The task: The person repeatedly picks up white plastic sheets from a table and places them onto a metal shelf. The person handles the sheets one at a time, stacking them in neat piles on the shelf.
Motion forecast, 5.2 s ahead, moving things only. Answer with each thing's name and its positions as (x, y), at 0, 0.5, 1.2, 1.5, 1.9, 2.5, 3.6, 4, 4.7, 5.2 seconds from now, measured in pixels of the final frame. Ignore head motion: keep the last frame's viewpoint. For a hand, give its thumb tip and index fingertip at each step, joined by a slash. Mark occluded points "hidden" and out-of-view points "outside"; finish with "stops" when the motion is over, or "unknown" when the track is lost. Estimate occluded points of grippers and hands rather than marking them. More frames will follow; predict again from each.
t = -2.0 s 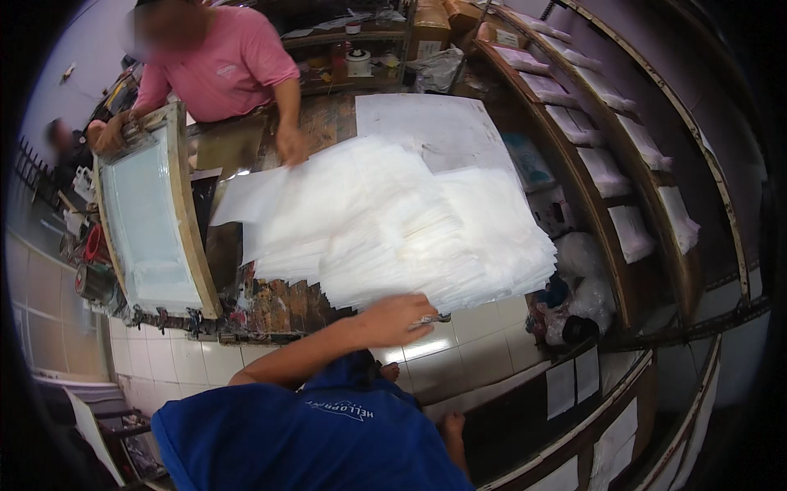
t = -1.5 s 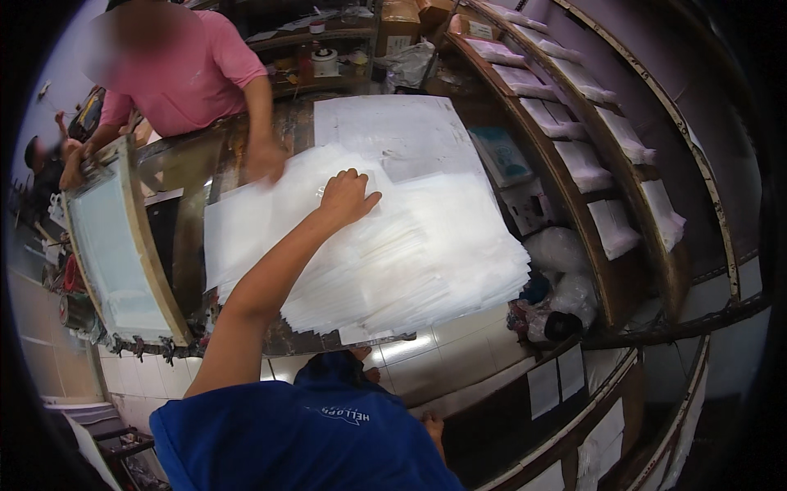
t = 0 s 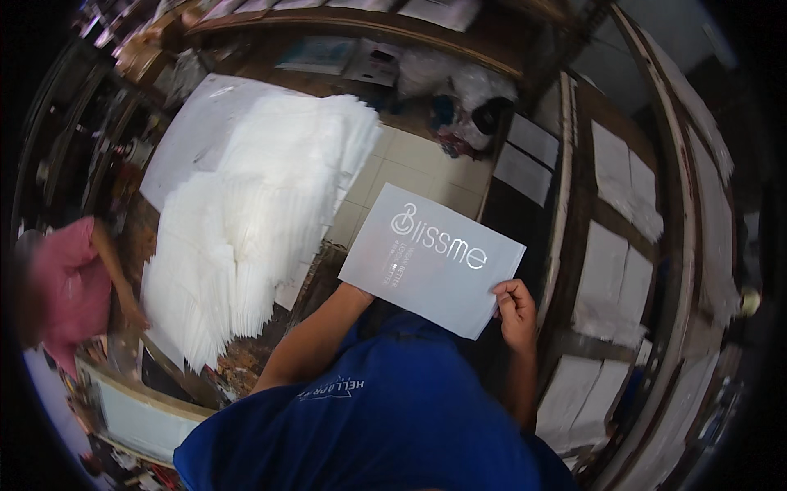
white printed plastic sheet: (430, 260) (504, 288) (607, 364) (597, 402) (595, 410) (598, 407) (615, 310) hidden hidden hidden
white printed plastic sheet: hidden hidden hidden hidden hidden hidden hidden hidden (170, 241) (208, 211)
left hand: (390, 229)/(409, 219) (441, 232)/(463, 235) (563, 263)/(543, 296) (644, 439)/(609, 449) (606, 481)/(589, 481) outside (390, 293)/(398, 285) (296, 271)/(300, 261) (195, 185)/(185, 192) (222, 186)/(216, 182)
right hand: (502, 291)/(494, 293) (539, 327)/(535, 324) (618, 413)/(623, 413) (594, 434)/(596, 437) (591, 444)/(595, 447) (587, 449)/(592, 452) (499, 228)/(497, 219) (428, 236)/(425, 230) (417, 222)/(417, 216) (419, 231)/(420, 224)

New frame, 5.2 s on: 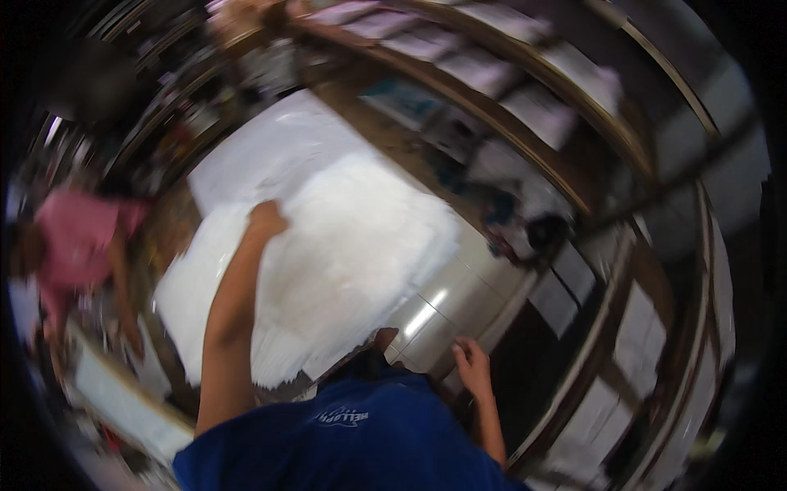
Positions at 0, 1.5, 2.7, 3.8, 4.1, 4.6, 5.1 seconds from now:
white printed plastic sheet: (255, 239) (521, 463) outside hidden hidden hidden hidden
white printed plastic sheet: hidden hidden hidden (103, 356) (103, 356) (103, 356) (206, 234)
left hand: (278, 222)/(272, 211) (464, 437)/(476, 430) (433, 396)/(435, 387) (398, 289)/(394, 276) (368, 278)/(363, 267) (286, 280)/(275, 273) (262, 195)/(251, 197)
right hand: (455, 348)/(457, 340) outside outside (474, 356)/(475, 357) (473, 330)/(474, 331) (463, 299)/(463, 297) (472, 306)/(473, 306)

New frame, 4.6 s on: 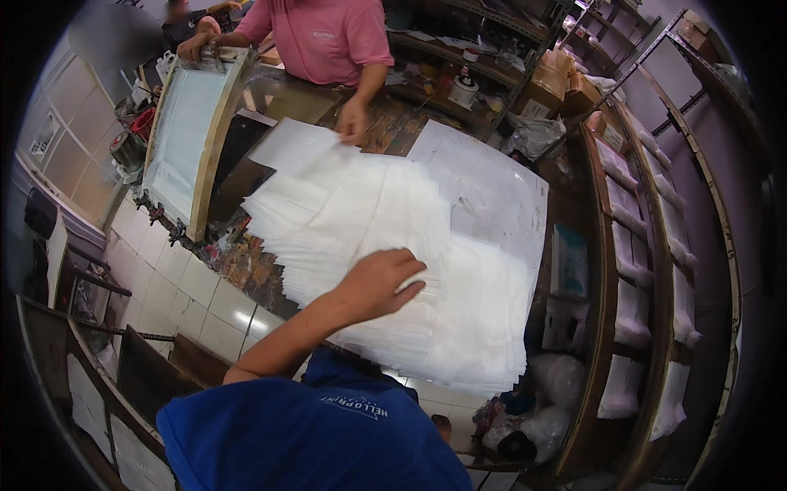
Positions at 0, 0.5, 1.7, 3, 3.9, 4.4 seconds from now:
white printed plastic sheet: (295, 147) (420, 184) (547, 348) (527, 444) outside outside
left hand: (421, 285)/(422, 271) (460, 209)/(452, 199) (460, 408)/(467, 405) (505, 352)/(514, 372) (513, 389)/(510, 406) (503, 404)/(497, 410)
right hand: (432, 415)/(433, 414) (431, 426)/(429, 427) (497, 372)/(497, 363) (482, 479)/(486, 479) outside outside

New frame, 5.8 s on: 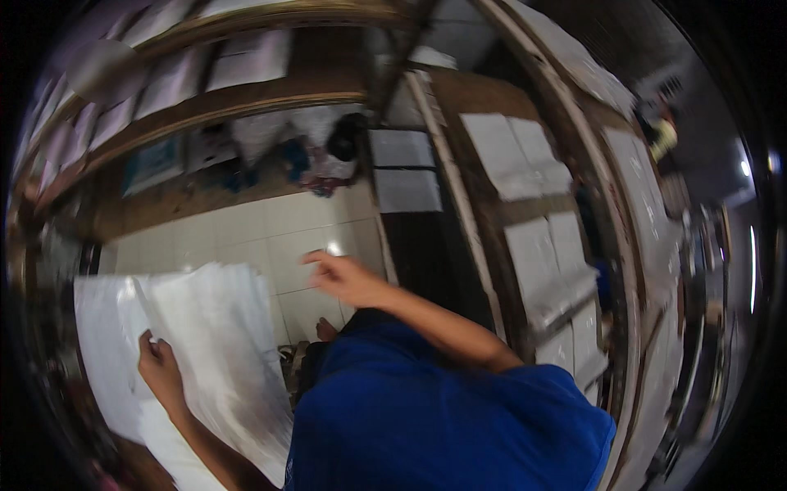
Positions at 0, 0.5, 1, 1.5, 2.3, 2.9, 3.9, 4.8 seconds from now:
white printed plastic sheet: (138, 322) (351, 256) (540, 248) (534, 275) hidden hidden (533, 256) (533, 256)
white printed plastic sheet: hidden hidden hidden hidden outside outside (141, 388) (232, 327)
left hand: (160, 347)/(151, 336) (342, 319)/(337, 293) (321, 324)/(315, 301) (319, 331)/(313, 307) (253, 391)/(240, 377) (176, 443)/(165, 438) (141, 411)/(139, 412) (309, 321)/(317, 305)
right hand: (316, 283)/(307, 264) (368, 264)/(359, 257) (563, 283)/(569, 280) (559, 310)/(565, 309) (395, 208)/(398, 209) (345, 234)/(347, 232) (337, 271)/(336, 259) (250, 277)/(243, 276)

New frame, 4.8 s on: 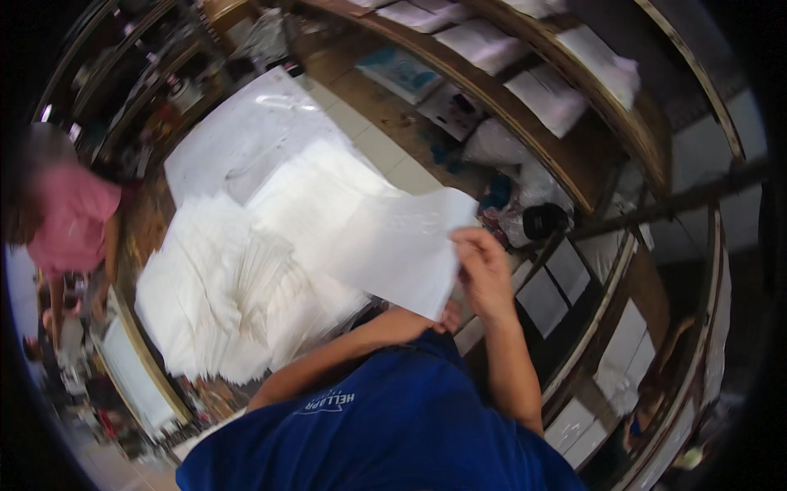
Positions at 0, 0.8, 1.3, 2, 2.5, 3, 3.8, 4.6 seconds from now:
white printed plastic sheet: (400, 252) (493, 255) (531, 261) (597, 378) (589, 375) (613, 346) hidden hidden
left hand: (444, 311)/(456, 307) (451, 225)/(475, 219) (462, 225)/(475, 230) (461, 242)/(468, 249) (464, 244)/(469, 252) (474, 249)/(480, 255) (458, 192)/(456, 189) (419, 178)/(409, 173)
right hand: (459, 245)/(452, 237) (552, 276)/(549, 273) (583, 277)/(586, 265) (627, 418)/(622, 421) (615, 426)/(609, 429) (644, 357)/(642, 356) (484, 274)/(486, 274) (466, 218)/(467, 220)

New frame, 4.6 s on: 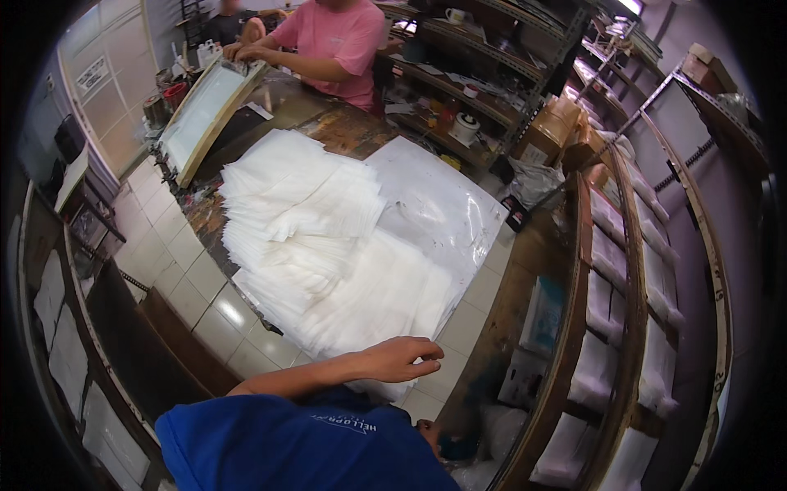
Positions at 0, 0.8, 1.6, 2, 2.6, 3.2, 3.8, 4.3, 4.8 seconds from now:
right hand: (420, 421)/(419, 422) (435, 437)/(437, 436) (427, 454)/(428, 455) (427, 443)/(426, 444) (427, 452)/(428, 453) (429, 449)/(431, 450) (432, 448)/(432, 450) (426, 440)/(429, 441) (411, 422)/(414, 422)

